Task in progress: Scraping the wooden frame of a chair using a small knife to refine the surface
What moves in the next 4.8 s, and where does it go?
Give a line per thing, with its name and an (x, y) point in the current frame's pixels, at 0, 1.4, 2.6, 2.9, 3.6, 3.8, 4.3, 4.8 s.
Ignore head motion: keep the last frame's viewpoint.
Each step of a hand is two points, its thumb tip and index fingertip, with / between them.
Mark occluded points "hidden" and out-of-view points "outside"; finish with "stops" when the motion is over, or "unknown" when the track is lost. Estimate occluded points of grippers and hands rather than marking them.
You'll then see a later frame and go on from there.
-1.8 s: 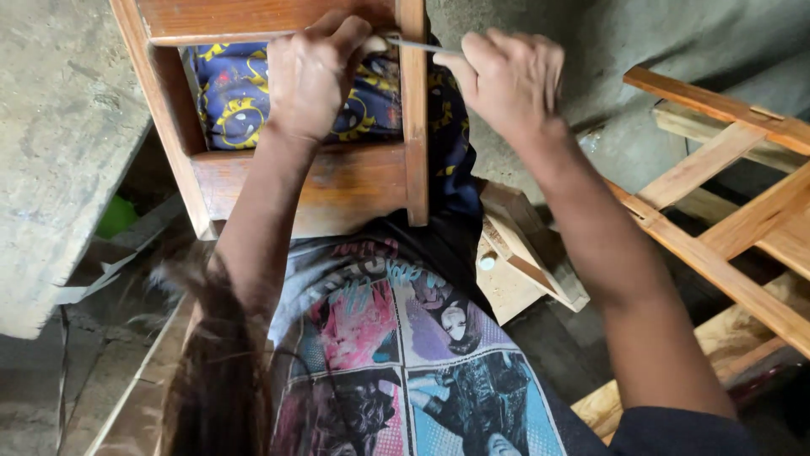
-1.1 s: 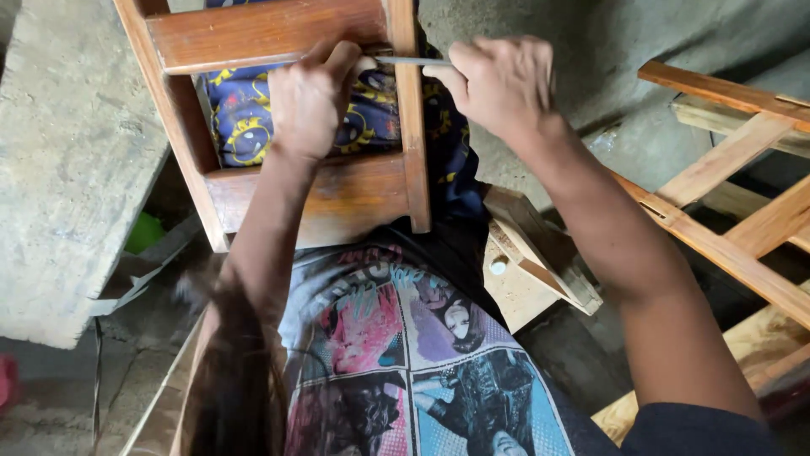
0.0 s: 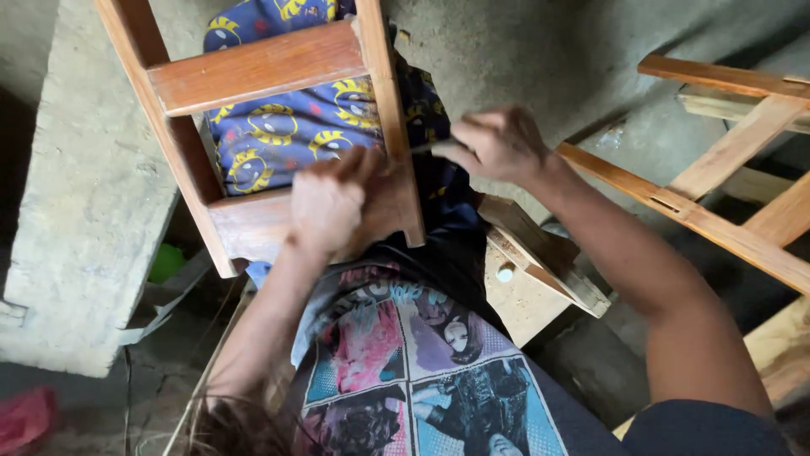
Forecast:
knife with wooden handle: (428, 148) (413, 78) outside (395, 45) (367, 14) (340, 122) (355, 208) (333, 234)
left hand: (363, 177)/(374, 158) (349, 90)/(344, 101) (315, 19)/outside (298, 80)/(315, 50) (283, 36)/(268, 49) (284, 146)/(282, 139) (331, 199)/(334, 209) (339, 227)/(344, 214)
right hand: (433, 147)/(477, 150) (425, 83)/(474, 92) outside/(449, 20) (412, 41)/(456, 59) (372, 22)/(430, 6) (364, 129)/(380, 100) (453, 230)/(444, 228) (393, 285)/(394, 300)

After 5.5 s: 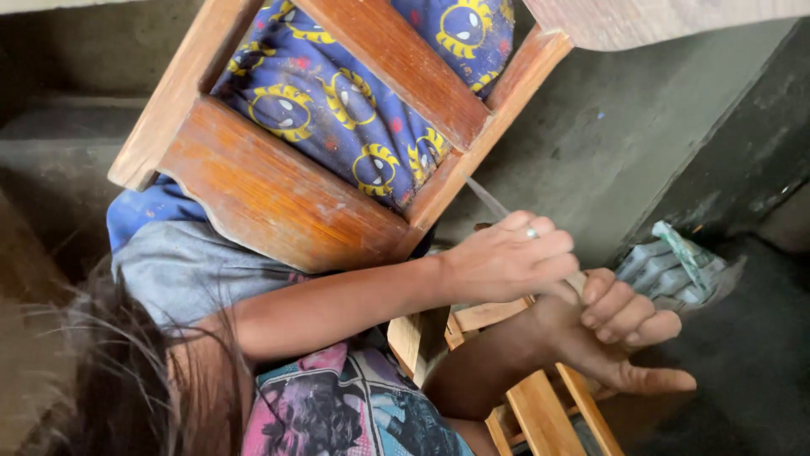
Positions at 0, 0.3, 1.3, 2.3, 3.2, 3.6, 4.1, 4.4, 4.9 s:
knife with wooden handle: (538, 243) (527, 217) (499, 246) (484, 275) (508, 239) (461, 266) (498, 230) (469, 271) (509, 220)
left hand: (571, 297)/(557, 269) (561, 257)/(541, 229) (527, 272)/(507, 258) (515, 312)/(501, 284) (532, 283)/(519, 254) (497, 320)/(482, 291) (527, 276)/(516, 251) (503, 311)/(483, 291) (541, 263)/(524, 238)
right hand: (683, 387)/(624, 345) (661, 283)/(608, 293) (608, 316)/(570, 311) (582, 352)/(552, 350) (597, 321)/(569, 319) (550, 351)/(526, 351) (582, 308)/(556, 309) (553, 352)/(529, 348) (588, 282)/(564, 286)

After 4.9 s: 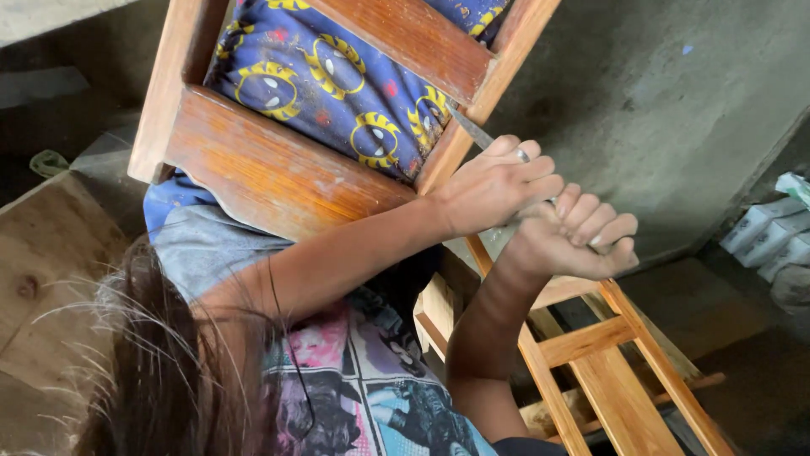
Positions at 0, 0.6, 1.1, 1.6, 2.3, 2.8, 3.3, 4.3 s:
knife with wooden handle: (521, 174) (484, 237) (529, 178) (539, 163) (532, 155) (504, 214) (546, 207) (533, 167)
left hand: (560, 219)/(540, 192) (520, 248)/(495, 248) (565, 198)/(548, 201) (574, 199)/(562, 189) (564, 180)/(538, 179) (533, 245)/(522, 239) (571, 214)/(570, 226) (556, 170)/(550, 177)
right hand: (626, 239)/(596, 246) (600, 317)/(566, 313) (665, 239)/(623, 241) (679, 251)/(627, 253) (650, 238)/(610, 227) (630, 310)/(579, 296) (670, 272)/(640, 272) (553, 194)/(563, 187)

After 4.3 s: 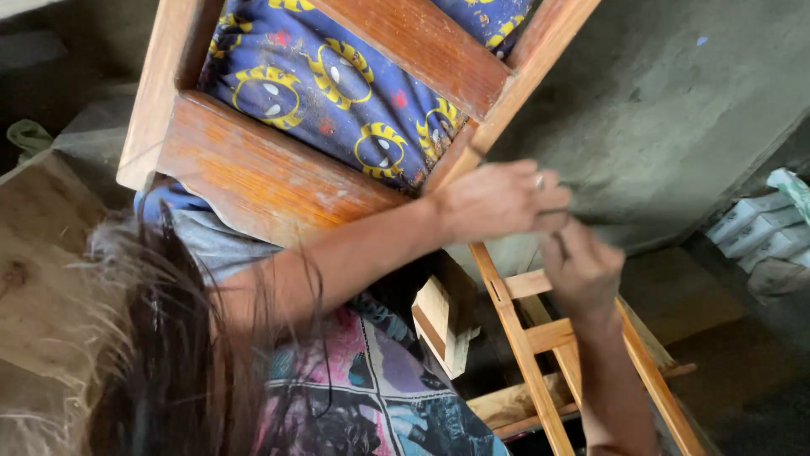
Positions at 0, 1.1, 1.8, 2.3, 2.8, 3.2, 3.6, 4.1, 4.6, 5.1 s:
knife with wooden handle: (529, 203) (465, 257) (476, 262) (503, 253) (518, 202) (683, 275) (601, 306) (547, 329) (593, 350) (593, 350)
wooden chair with pale seat: (408, 41) (408, 41) (408, 41) (408, 41) (408, 41) (408, 41) (408, 41) (406, 72) stops
left hand: (552, 214)/(546, 221) (501, 279)/(501, 271) (510, 276)/(505, 270) (537, 261)/(526, 258) (537, 226)/(551, 212) (560, 169)/(542, 56) (471, 179)/(479, 151) (423, 277)/(416, 240) (367, 441)/(330, 433) outside
right hand: (547, 228)/(558, 221) (486, 287)/(503, 287) (492, 284)/(512, 277) (521, 268)/(537, 261) (536, 220)/(553, 211) (658, 324)/(624, 296) (578, 351)/(575, 337) (556, 358)/(531, 317) (600, 366)/(572, 312) (605, 360)/(576, 327)

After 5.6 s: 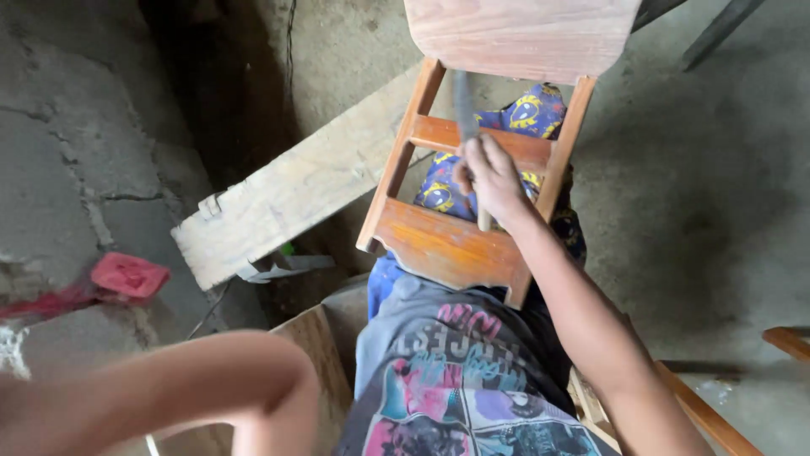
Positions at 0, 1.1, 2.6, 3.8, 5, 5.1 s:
knife with wooden handle: (471, 139) (415, 144) (412, 156) (410, 182) (407, 165) (406, 174)
wooden chair with pale seat: (478, 143) (472, 136) (471, 133) (471, 132) (471, 129) (472, 125)
left hand: (157, 211)/(185, 201) (365, 186)/(376, 221) (326, 193)/(371, 217) (323, 193)/(363, 217) (323, 189)/(372, 213) (322, 190)/(374, 212)
right hand: (475, 140)/(466, 164) (406, 146)/(422, 149) (398, 163)/(415, 167) (404, 182)/(429, 182) (404, 176)/(416, 173) (407, 182)/(417, 179)

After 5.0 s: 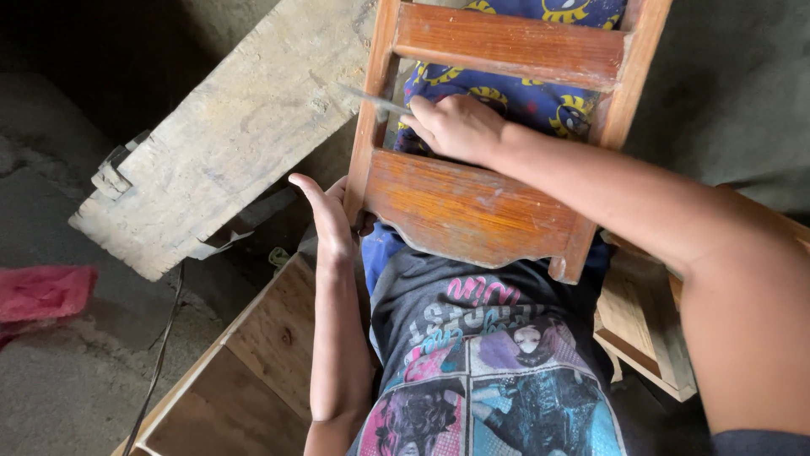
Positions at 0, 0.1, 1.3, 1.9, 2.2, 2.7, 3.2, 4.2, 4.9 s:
knife with wooden handle: (409, 113) (411, 129) (403, 56) (416, 142) (399, 103) (404, 125) (422, 79) (693, 162) (786, 210)
wooden chair with pale seat: (509, 46) (509, 38) (513, 35) (520, 42) (512, 48) (506, 52) (510, 52) (594, 101) (594, 101)
left hand: (292, 176)/(371, 194) (290, 177)/(371, 190) (294, 169)/(353, 200) (289, 177)/(373, 195) (301, 180)/(379, 188) (313, 170)/(376, 191) (344, 169)/(363, 199) (615, 272)/(597, 257) (732, 195)/(720, 179)
right hand: (407, 131)/(423, 123) (415, 143)/(427, 133) (403, 78)/(417, 79) (424, 150)/(426, 140) (398, 118)/(417, 114) (401, 140)/(416, 136) (434, 88)/(446, 90) (689, 160)/(702, 171) (782, 222)/(779, 218)

